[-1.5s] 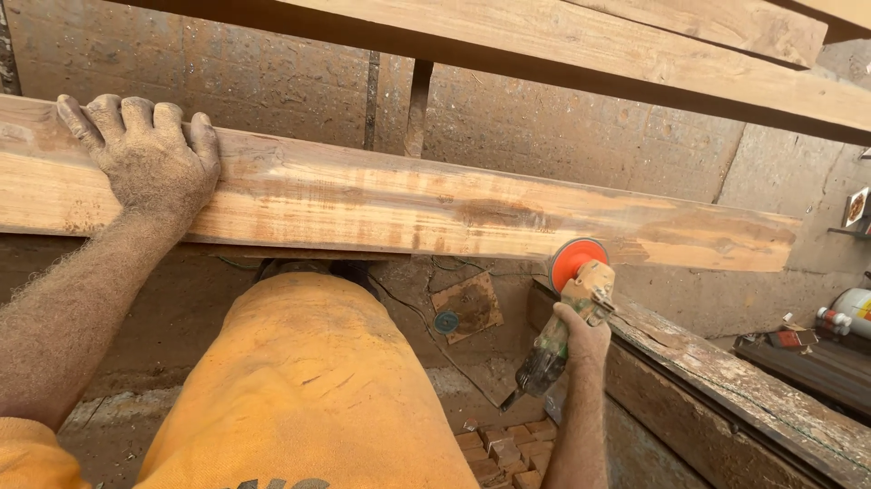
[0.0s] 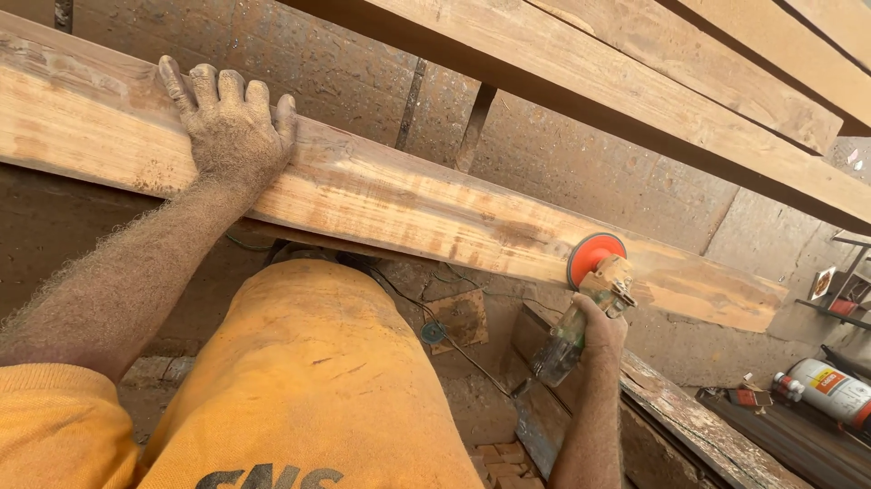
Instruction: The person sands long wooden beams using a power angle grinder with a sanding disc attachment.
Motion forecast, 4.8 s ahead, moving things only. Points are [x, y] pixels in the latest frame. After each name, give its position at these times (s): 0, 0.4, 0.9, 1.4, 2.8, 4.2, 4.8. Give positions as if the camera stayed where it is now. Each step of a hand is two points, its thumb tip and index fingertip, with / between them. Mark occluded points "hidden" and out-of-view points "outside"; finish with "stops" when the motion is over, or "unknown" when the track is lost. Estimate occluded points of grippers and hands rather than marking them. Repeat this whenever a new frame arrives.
angle grinder with orange sanding disc: [588, 306] [585, 309] [546, 295] [547, 275] [490, 302] [568, 297] [525, 293]
right hand: [577, 297]/[585, 302] [574, 304]/[585, 308] [528, 299]/[550, 297] [527, 278]/[547, 280] [466, 319]/[494, 301] [554, 296]/[568, 295] [504, 300]/[527, 298]

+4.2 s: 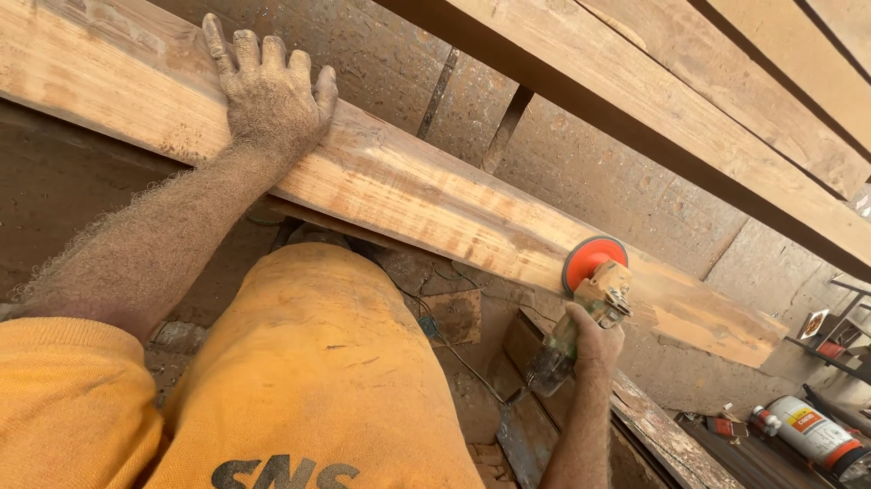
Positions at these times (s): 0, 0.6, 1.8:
angle grinder with orange sanding disc: [585, 310] [543, 300] [618, 320]
right hand: [571, 307]/[585, 307] [521, 304]/[544, 305] [609, 313]/[617, 320]

